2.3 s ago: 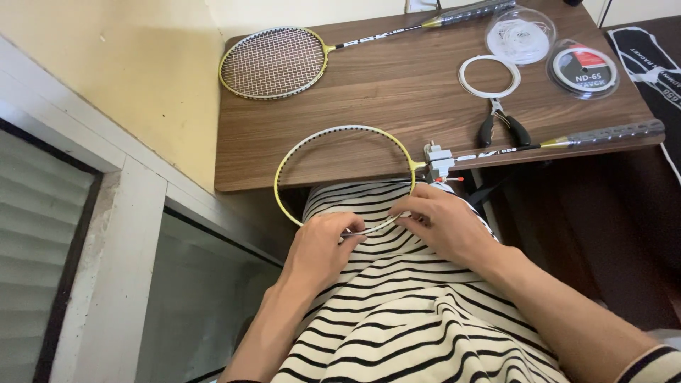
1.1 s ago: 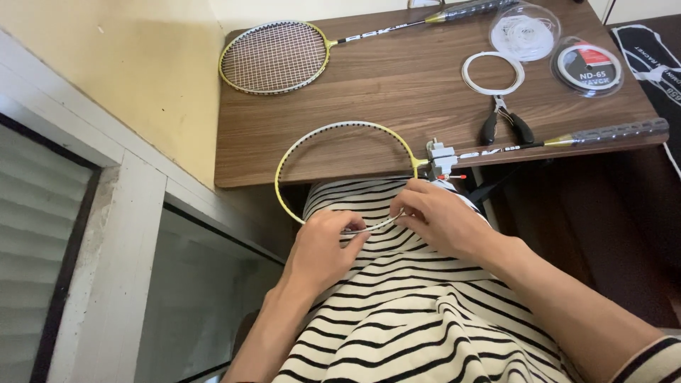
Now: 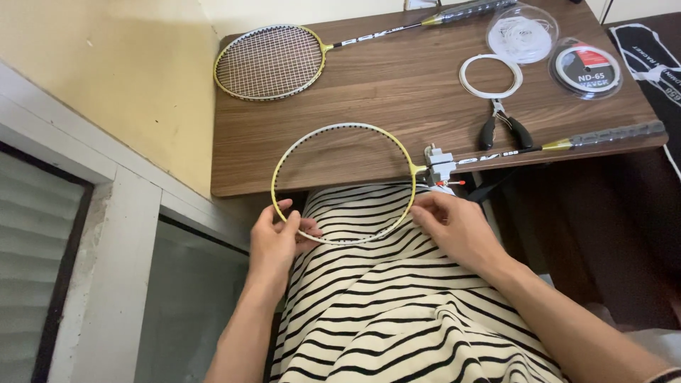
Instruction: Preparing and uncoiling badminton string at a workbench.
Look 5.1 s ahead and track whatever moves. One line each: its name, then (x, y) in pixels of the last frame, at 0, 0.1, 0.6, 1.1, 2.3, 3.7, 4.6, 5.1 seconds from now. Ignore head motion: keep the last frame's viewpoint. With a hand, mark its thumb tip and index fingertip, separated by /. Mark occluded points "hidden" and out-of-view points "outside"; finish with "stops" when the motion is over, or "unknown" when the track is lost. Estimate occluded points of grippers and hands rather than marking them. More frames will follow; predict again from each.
coil of white badminton string: (491, 77) (491, 77) (491, 77) (488, 76) (399, 118) (392, 127) (398, 122) (394, 147)
left hand: (289, 211)/(288, 203) (291, 213)/(291, 204) (287, 213)/(294, 206) (262, 198)/(256, 191) (363, 95)/(367, 73) (342, 102)/(354, 101) (361, 105)/(368, 98) (361, 126)/(360, 119)
right hand: (415, 213)/(417, 208) (433, 203)/(434, 195) (450, 187)/(456, 161) (475, 93)/(488, 78) (445, 104)/(439, 106) (440, 108)/(424, 109) (440, 114)/(428, 114) (427, 134)/(415, 134)

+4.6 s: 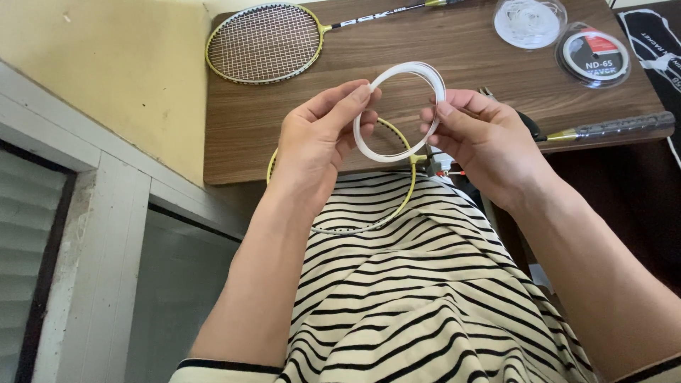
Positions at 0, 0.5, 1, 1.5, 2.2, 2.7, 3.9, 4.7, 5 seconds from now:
coil of white badminton string: (400, 112) (395, 138) (395, 151) (429, 101) (439, 70) stops
left hand: (361, 93)/(369, 85) (361, 116)/(360, 107) (356, 131)/(359, 127) (334, 172)/(341, 170) (366, 198)/(360, 177) (382, 231)/(392, 213) (307, 97)/(303, 78) (304, 102)/(302, 81) (299, 96)/(295, 75)
right hand: (445, 103)/(432, 103) (430, 124)/(417, 124) (427, 133)/(416, 136) (457, 89)/(451, 96) (438, 171)/(438, 148) (436, 180)/(434, 145) (435, 207)/(437, 186) (593, 90)/(616, 77) (544, 84)/(555, 66)

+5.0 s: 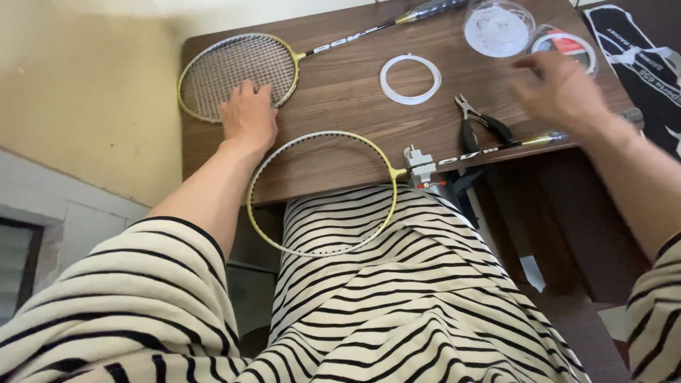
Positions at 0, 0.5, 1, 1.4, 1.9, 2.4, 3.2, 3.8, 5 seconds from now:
strung yellow badminton racket: (310, 53) (309, 47) (298, 67) (315, 80) (343, 91) (389, 141) (387, 149) (384, 144) (363, 149)
left hand: (276, 114)/(271, 94) (256, 94)/(263, 87) (245, 84)/(252, 82) (256, 119)/(262, 109) (277, 148)/(280, 132) (332, 162)/(326, 170) (339, 153)/(342, 142) (334, 153)/(340, 149) (326, 187)/(333, 186)
right hand: (512, 87)/(521, 69) (473, 147)/(476, 127) (422, 117)/(425, 73) (364, 69)/(359, 48) (402, 87)/(404, 82) (445, 163)/(446, 157) (445, 178)/(447, 166) (439, 178)/(440, 164) (417, 165)/(416, 154)

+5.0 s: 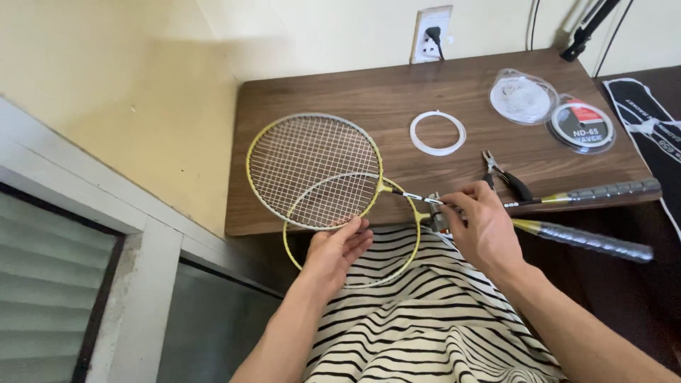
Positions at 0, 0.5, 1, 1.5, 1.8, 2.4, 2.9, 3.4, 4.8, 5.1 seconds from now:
strung yellow badminton racket: (396, 191) (390, 190) (395, 180) (397, 183) (396, 184) (397, 177) (399, 179) (396, 181) (415, 160) (402, 144)
left hand: (355, 221)/(361, 220) (353, 220)/(358, 218) (349, 202)/(353, 201) (345, 194)/(352, 193) (346, 194)/(352, 195) (348, 195)/(352, 198) (358, 196)/(361, 186) (354, 197)/(358, 191) (272, 179)/(280, 174) (266, 201)/(274, 194)
right hand: (443, 209)/(442, 199) (439, 203)/(435, 194) (445, 207)/(441, 196) (446, 212)/(442, 200) (445, 213)/(441, 202) (445, 211)/(441, 196) (443, 212)/(442, 200) (442, 212)/(441, 201) (472, 172)/(466, 163) (458, 152)/(454, 144)

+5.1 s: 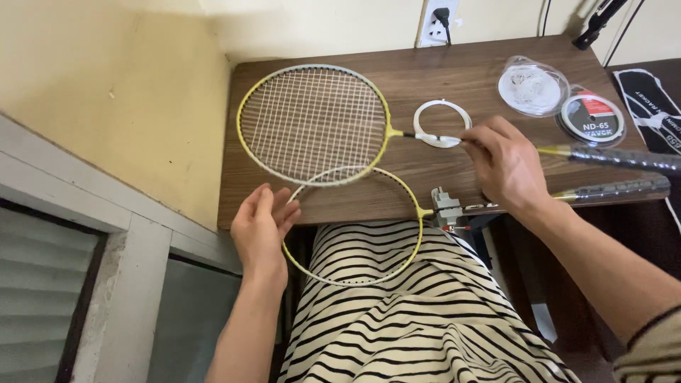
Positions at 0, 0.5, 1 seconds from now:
strung yellow badminton racket: (408, 135) (373, 82) (369, 94)
left hand: (264, 191)/(272, 184) (281, 218)/(266, 200) (359, 300)/(349, 260)
right hand: (466, 145)/(462, 136) (417, 86)/(419, 88) (424, 92)/(422, 84)

